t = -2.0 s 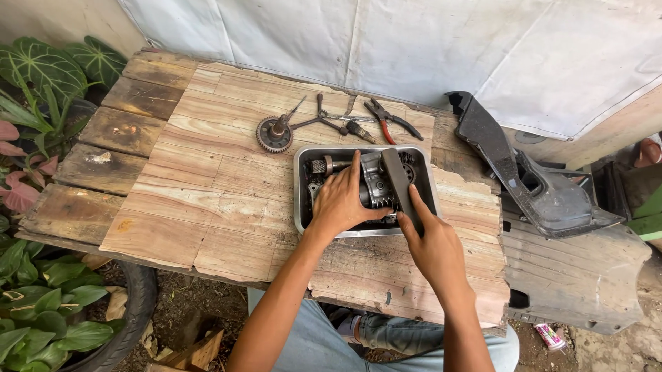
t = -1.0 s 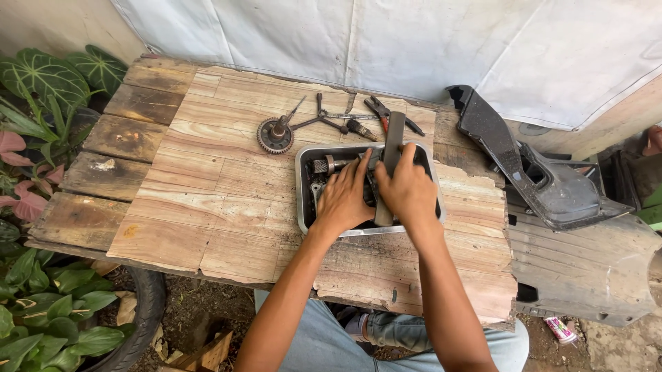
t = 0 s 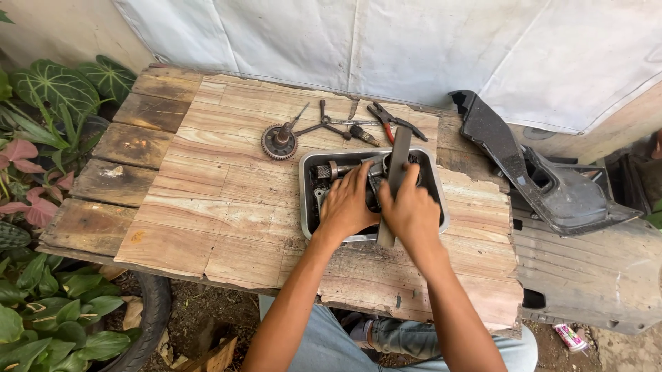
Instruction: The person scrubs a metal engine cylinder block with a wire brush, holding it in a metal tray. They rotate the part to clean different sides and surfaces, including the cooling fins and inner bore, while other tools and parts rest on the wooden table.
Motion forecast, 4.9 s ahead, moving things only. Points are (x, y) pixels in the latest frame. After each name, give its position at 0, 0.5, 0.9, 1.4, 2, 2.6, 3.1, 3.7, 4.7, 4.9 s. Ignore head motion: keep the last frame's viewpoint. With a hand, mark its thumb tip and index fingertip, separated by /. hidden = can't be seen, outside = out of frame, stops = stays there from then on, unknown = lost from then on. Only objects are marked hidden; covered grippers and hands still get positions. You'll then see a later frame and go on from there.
flat metal file: (395, 184) (387, 186) (397, 174) (395, 177) (398, 197) (405, 201) (404, 189) (401, 179) (408, 186) (408, 180)
left hand: (382, 217)/(368, 160) (365, 204)/(367, 162) (371, 211)/(366, 162) (375, 214)/(367, 163) (393, 218)/(368, 164) (396, 223)/(369, 161) (396, 218)/(367, 158) (395, 215)/(358, 157) (394, 216)/(354, 155) (393, 215)/(352, 157)
right hand: (382, 185)/(405, 169) (373, 187)/(395, 172) (385, 170)/(407, 159) (383, 177)/(405, 161) (386, 202)/(403, 176) (397, 214)/(408, 187) (396, 198)/(404, 174) (392, 188)/(400, 164) (401, 199)/(409, 172) (400, 193)/(408, 166)

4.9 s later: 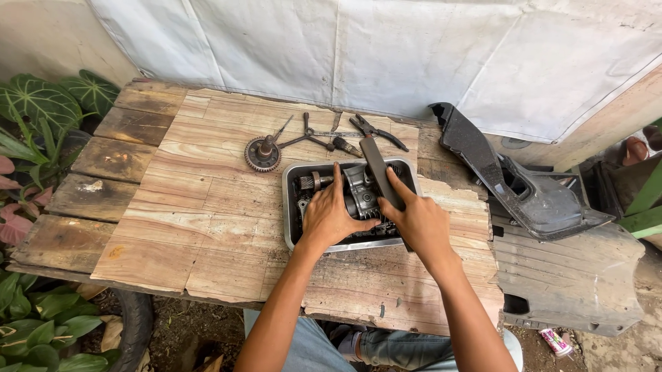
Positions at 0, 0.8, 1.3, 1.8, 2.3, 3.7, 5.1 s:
flat metal file: (387, 188) (399, 200) (387, 184) (381, 173) (388, 186) (385, 162) (386, 166)
right hand: (380, 201)/(387, 174) (392, 219)/(396, 189) (383, 201)/(384, 172) (376, 192)/(375, 163) (389, 204)/(385, 177) (384, 172)/(382, 151) (384, 178)/(384, 155)

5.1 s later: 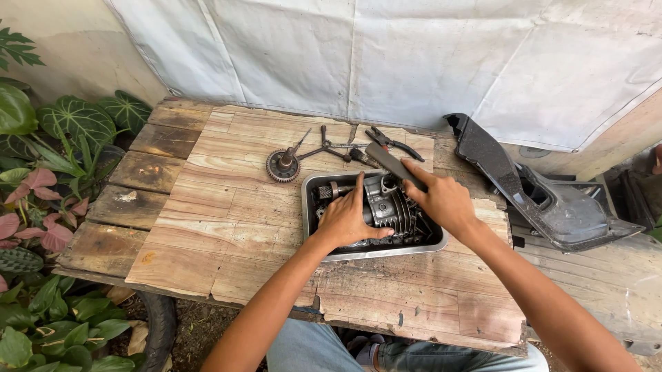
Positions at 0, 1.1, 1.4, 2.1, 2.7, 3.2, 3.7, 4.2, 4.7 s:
flat metal file: (404, 177) (394, 180) (401, 175) (404, 175) (413, 194) (409, 190) (404, 187) (402, 187) (401, 191)
right hand: (403, 188)/(402, 166) (392, 190)/(388, 169) (398, 185)/(395, 164) (401, 187)/(399, 162) (418, 208)/(411, 186) (412, 203)/(406, 184) (403, 194)/(398, 176) (401, 196)/(395, 176) (400, 204)/(393, 184)

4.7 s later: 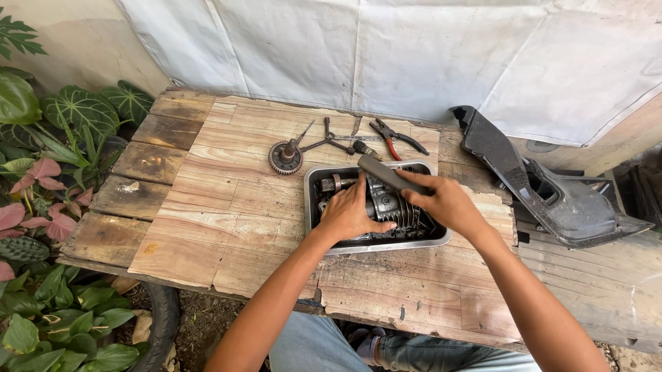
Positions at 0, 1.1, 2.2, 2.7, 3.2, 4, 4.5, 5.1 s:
flat metal file: (404, 184) (400, 163) (405, 169) (405, 178) (398, 185) (400, 180) (403, 179) (411, 171)
right hand: (404, 197)/(397, 176) (400, 174)/(398, 154) (406, 182)/(402, 158) (406, 191)/(403, 165) (398, 195)/(393, 170) (401, 194)/(397, 165) (405, 192)/(399, 166) (410, 184)/(410, 158)

